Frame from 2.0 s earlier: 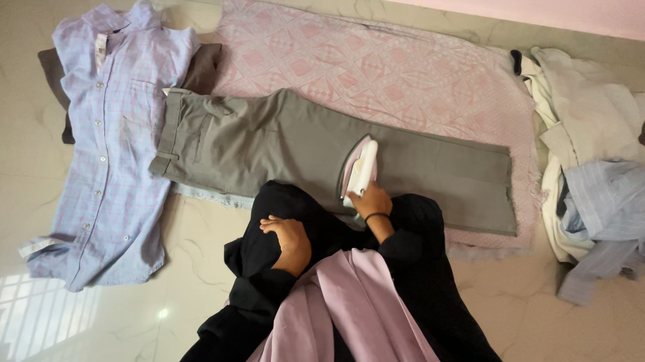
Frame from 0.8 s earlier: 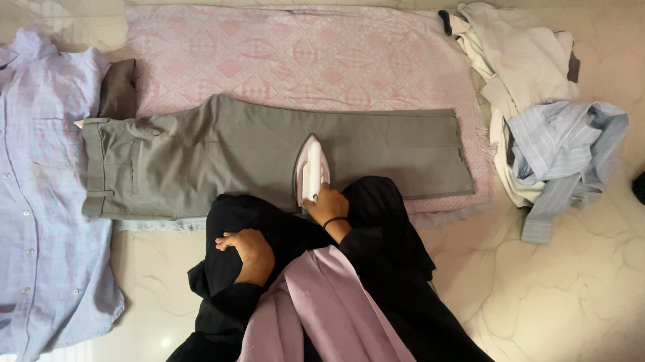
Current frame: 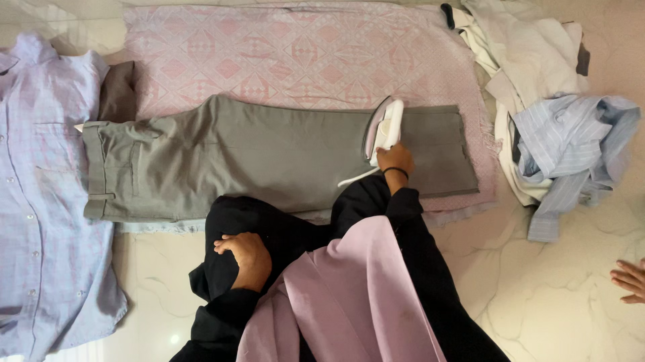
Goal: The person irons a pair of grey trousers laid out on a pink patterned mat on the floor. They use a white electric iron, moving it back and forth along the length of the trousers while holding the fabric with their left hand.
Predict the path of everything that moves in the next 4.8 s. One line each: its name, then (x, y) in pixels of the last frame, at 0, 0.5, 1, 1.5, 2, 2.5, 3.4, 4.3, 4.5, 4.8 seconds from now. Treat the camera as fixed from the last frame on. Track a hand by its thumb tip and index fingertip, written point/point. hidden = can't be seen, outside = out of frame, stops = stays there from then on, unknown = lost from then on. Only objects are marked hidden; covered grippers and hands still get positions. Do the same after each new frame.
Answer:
white and pink electric iron: (385, 132) (404, 150) (447, 144) (428, 181) (439, 155) (398, 156) (285, 152) (276, 162) (278, 149) (268, 177)
left hand: (248, 245)/(224, 232) (252, 247)/(233, 238) (248, 251)/(225, 238) (248, 251)/(228, 236) (249, 252)/(229, 238) (250, 252)/(229, 241) (233, 273)/(217, 240) (239, 259)/(213, 240) (239, 251)/(215, 239) (241, 248)/(217, 236)
right hand: (377, 149)/(391, 147) (401, 174)/(415, 173) (437, 159)/(455, 161) (416, 198)/(433, 204) (429, 171)/(447, 170) (424, 165)/(424, 144) (312, 160)/(307, 136) (273, 185)/(290, 172) (273, 169)/(290, 157) (284, 196)/(289, 173)

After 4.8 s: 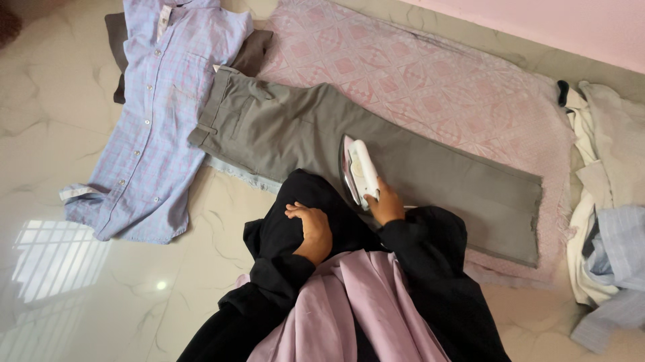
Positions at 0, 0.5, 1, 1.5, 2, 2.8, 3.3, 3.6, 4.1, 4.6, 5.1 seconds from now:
white and pink electric iron: (360, 173) (352, 156) (357, 163) (353, 173) (356, 160) (367, 157) (372, 186) (370, 182) (370, 160) (377, 176) (380, 174)
right hand: (366, 195)/(379, 178) (361, 176)/(372, 157) (363, 187)/(376, 170) (366, 195)/(378, 178) (359, 184)/(374, 170) (373, 178)/(389, 166) (370, 210)/(385, 200) (374, 207)/(389, 194) (372, 181)/(387, 171) (379, 199)/(397, 186) (381, 198)/(399, 185)

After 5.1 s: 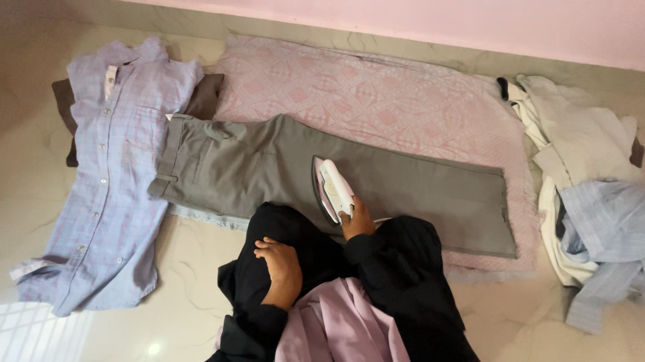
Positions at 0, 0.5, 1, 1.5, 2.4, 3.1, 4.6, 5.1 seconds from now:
white and pink electric iron: (334, 190) (340, 189) (369, 186) (309, 183) (317, 198) (315, 189) (310, 206) (315, 204)
left hand: (280, 251)/(265, 236) (270, 254)/(253, 232) (312, 253)/(284, 208) (318, 230)/(315, 207) (317, 232)/(311, 219) (324, 210)/(335, 189) (316, 196)/(316, 192) (315, 209)/(312, 186)
right hand: (340, 213)/(354, 196) (363, 201)/(371, 186) (394, 198)/(404, 182) (328, 210)/(327, 190) (344, 212)/(343, 211) (354, 206)/(353, 203) (323, 206)/(325, 203) (320, 203)/(323, 198)

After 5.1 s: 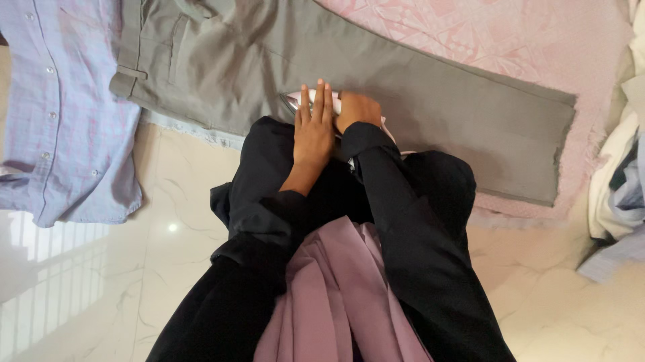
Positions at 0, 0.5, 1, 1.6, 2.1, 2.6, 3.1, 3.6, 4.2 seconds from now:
white and pink electric iron: (328, 111) (331, 122) (328, 93) (324, 52) (455, 92) (454, 119) (471, 108) (477, 110) (486, 165)
left hand: (327, 118)/(325, 86) (333, 136)/(335, 105) (328, 142)/(321, 106) (342, 158)/(333, 126) (347, 164)/(344, 143) (368, 181)/(369, 154) (372, 195)/(378, 159) (367, 195)/(375, 161) (365, 195)/(373, 178)
right hand: (334, 109)/(339, 103) (344, 136)/(347, 122) (329, 101)/(341, 91) (325, 63)/(342, 49) (446, 103)/(464, 104) (449, 131)/(468, 126) (468, 112)/(493, 112) (476, 114)/(496, 113) (487, 177)/(511, 172)

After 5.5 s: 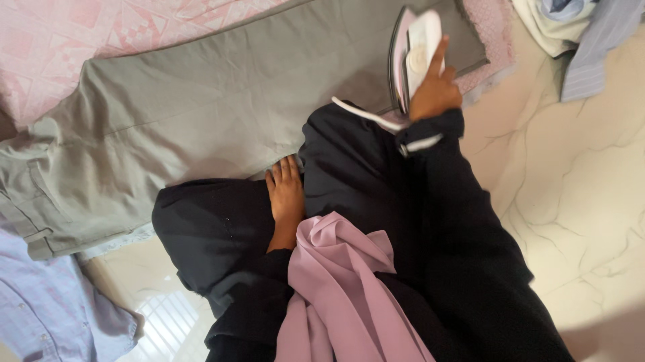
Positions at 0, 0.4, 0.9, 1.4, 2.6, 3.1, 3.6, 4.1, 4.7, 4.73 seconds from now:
white and pink electric iron: (418, 60) (414, 13) (376, 85) (318, 72) (224, 131) (195, 118) (223, 132) (172, 109) (204, 156) (202, 156)
left hand: (294, 177)/(287, 151) (294, 176)/(284, 150) (287, 158)/(264, 153) (244, 153)/(246, 151) (249, 144)/(252, 147) (243, 145)/(249, 138) (242, 144)/(245, 144) (250, 169)/(245, 162) (173, 188)/(160, 186) (172, 188)/(160, 186)
right hand: (429, 86)/(451, 42) (428, 17)/outside (396, 104)/(394, 52) (346, 86)/(328, 34) (259, 135)/(216, 98) (228, 124)/(176, 84) (261, 138)/(215, 101) (206, 108)/(151, 71) (238, 152)/(187, 128) (236, 152)/(184, 129)

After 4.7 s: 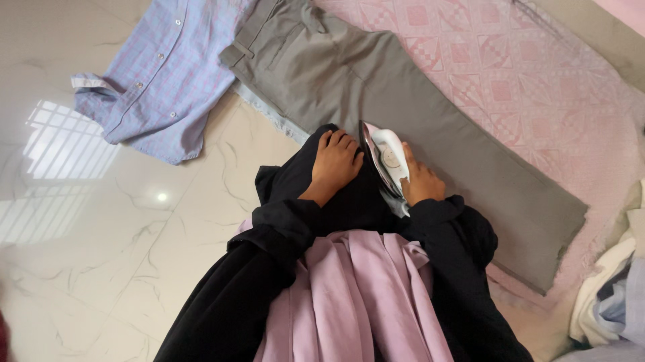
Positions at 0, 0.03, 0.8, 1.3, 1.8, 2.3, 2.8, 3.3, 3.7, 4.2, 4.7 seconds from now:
white and pink electric iron: (386, 161) (385, 159) (370, 94) (385, 151) (380, 95) (393, 138) (407, 132) (412, 146) stops
left hand: (362, 154)/(354, 144) (362, 154)/(354, 144) (361, 156)/(353, 145) (361, 154)/(353, 145) (360, 156)/(353, 148) (364, 159)/(358, 150) (364, 160)/(358, 151) (370, 169)/(364, 155) (424, 231)/(413, 196) (487, 302)/(461, 280) outside
right hand: (401, 182)/(406, 142) (399, 180)/(405, 140) (380, 117)/(391, 73) (392, 190)/(408, 161) (383, 125)/(399, 103) (388, 174)/(408, 156) (395, 158)/(420, 145) (401, 175)/(425, 161) (418, 165)/(423, 165) (446, 78)/(445, 78) (428, 102)/(428, 100)

